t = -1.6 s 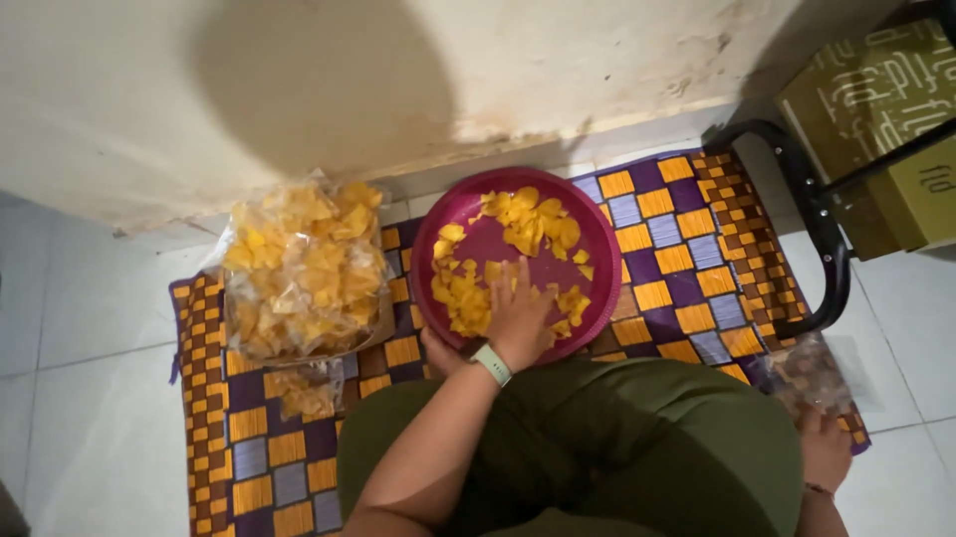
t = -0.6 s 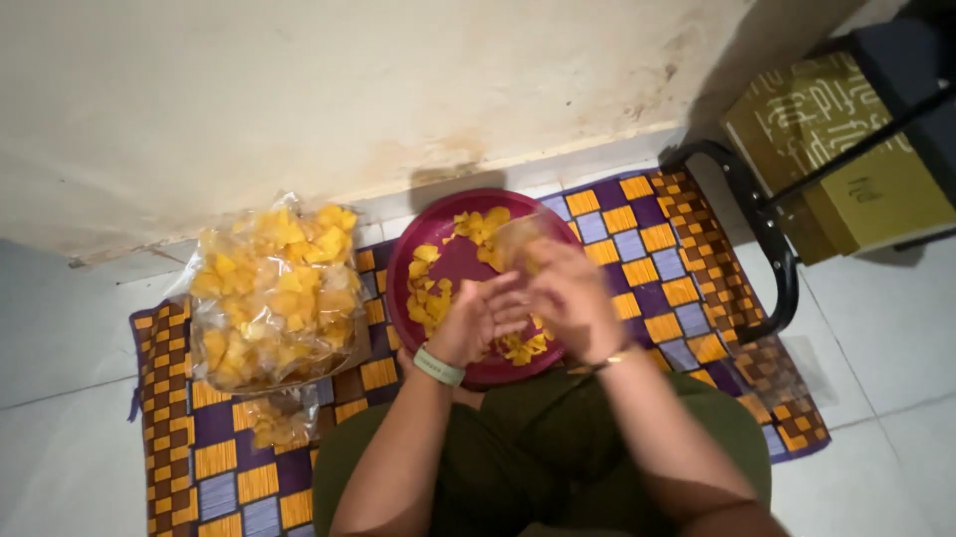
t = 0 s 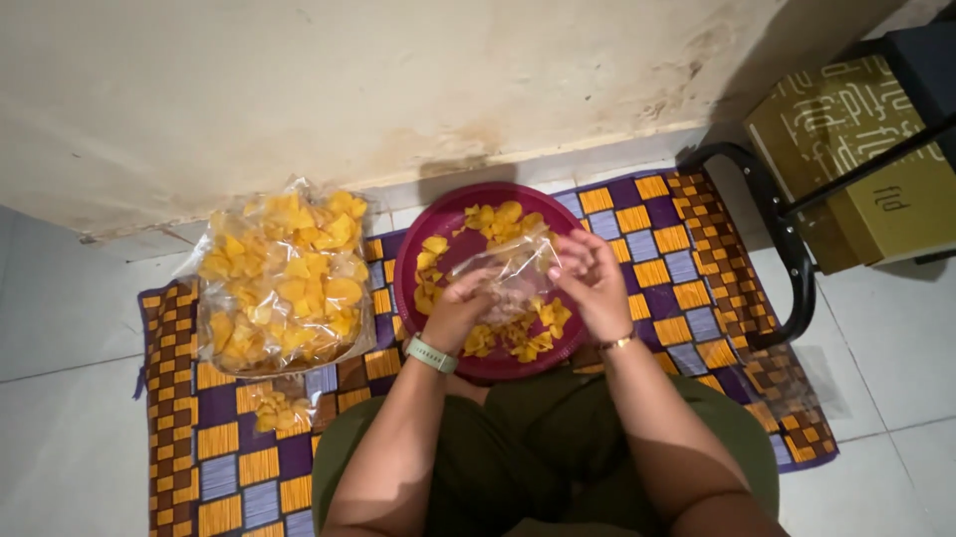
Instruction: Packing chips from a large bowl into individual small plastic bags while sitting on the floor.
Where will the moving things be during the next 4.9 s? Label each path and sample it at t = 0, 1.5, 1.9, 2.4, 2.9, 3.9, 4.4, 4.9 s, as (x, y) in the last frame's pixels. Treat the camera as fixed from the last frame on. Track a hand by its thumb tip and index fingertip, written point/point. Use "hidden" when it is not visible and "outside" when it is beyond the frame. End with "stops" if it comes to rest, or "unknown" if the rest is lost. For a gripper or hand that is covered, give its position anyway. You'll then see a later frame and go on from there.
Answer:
small clear plastic bag: (511, 273) (477, 264) (477, 262) (482, 266) (490, 271) (509, 302) (524, 313) (534, 321)
left hand: (493, 297)/(494, 266) (502, 299)/(494, 259) (505, 306)/(491, 257) (509, 309)/(501, 262) (504, 317)/(502, 273) (489, 292)/(475, 272) (505, 310)/(495, 269) (514, 324)/(530, 294)
right hand: (549, 271)/(572, 232) (540, 287)/(534, 269) (532, 289)/(529, 280) (535, 282)/(536, 286) (529, 303)/(532, 275) (551, 271)/(550, 271) (554, 275)/(555, 269) (564, 271)/(565, 269)

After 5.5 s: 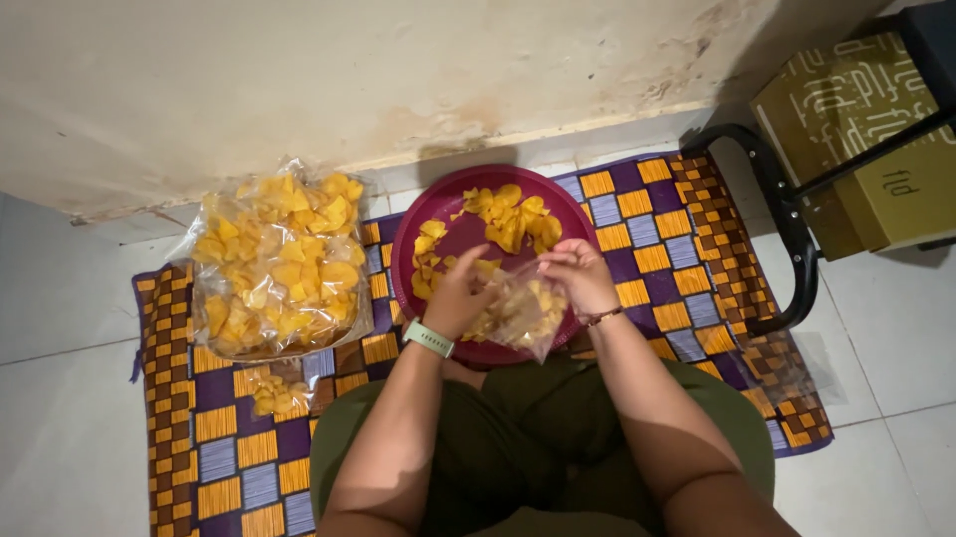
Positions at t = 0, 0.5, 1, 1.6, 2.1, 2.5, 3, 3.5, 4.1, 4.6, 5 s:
small clear plastic bag: (524, 309) (526, 307) (505, 274) (445, 244) (455, 254) (443, 247) (455, 250) (491, 282) (496, 290) (471, 258) (449, 238)
large oval yellow chip: hidden hidden hidden hidden hidden hidden (537, 229) (518, 258) (502, 284) (482, 270) (467, 254)
left hand: (494, 294)/(486, 242) (495, 294)/(493, 284) (484, 279)/(476, 246) (417, 246)/(414, 236) (427, 247)/(423, 238) (433, 251)/(428, 239) (453, 258)/(441, 241) (496, 297)/(494, 267) (499, 293)/(501, 266) (457, 254)/(456, 237) (432, 243)/(429, 231)
right hand: (543, 263)/(560, 246) (548, 260)/(551, 254) (552, 242)/(554, 239) (519, 327)/(523, 304) (494, 316)/(494, 293) (518, 290)/(524, 270) (556, 242)/(559, 229) (542, 258)/(539, 249) (525, 275)/(511, 270) (545, 272)/(548, 258) (512, 326)/(511, 286)

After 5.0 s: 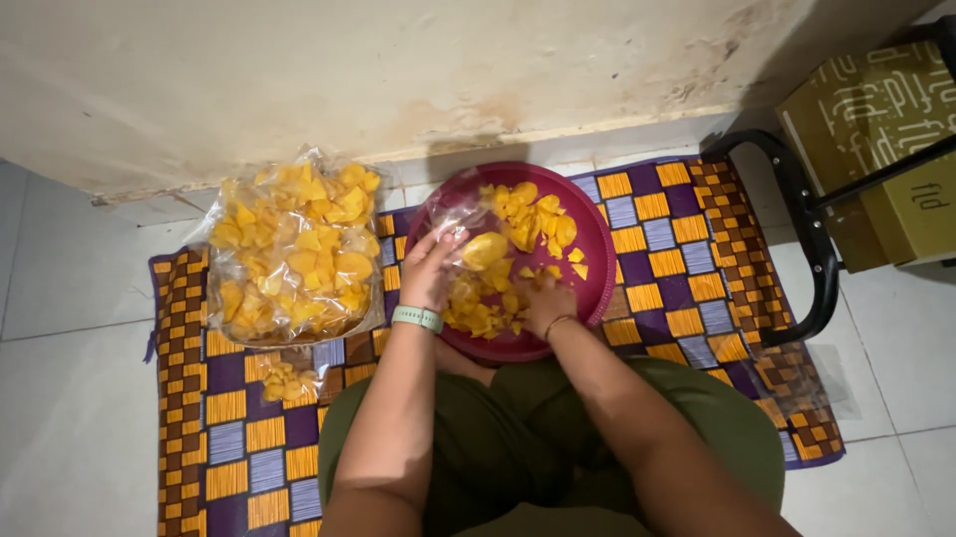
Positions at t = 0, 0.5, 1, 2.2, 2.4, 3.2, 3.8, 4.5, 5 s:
small clear plastic bag: (466, 233) (451, 230) (449, 227) (454, 229) (457, 229) (513, 284) (515, 298) (511, 285) (514, 292)
large oval yellow chip: (482, 249) (472, 245) (465, 237) (470, 247) (473, 249) hidden hidden hidden hidden
small bunch of yellow chips: hidden hidden hidden (496, 308) (502, 304) (545, 240) (507, 271) (511, 287) (514, 292)
left hand: (449, 236)/(446, 224) (431, 233)/(433, 228) (436, 235)/(433, 226) (457, 252)/(440, 232) (460, 254)/(446, 230) (500, 300)/(503, 258) (509, 303)/(513, 276) (483, 257)/(491, 249) (479, 257)/(489, 251)
right hand: (522, 323)/(523, 284) (521, 303)/(524, 295) (500, 320)/(503, 296) (500, 325)/(503, 299) (505, 311)/(511, 295) (557, 236)/(555, 233) (517, 278)/(517, 275) (530, 256)/(518, 250) (542, 244)/(529, 237)

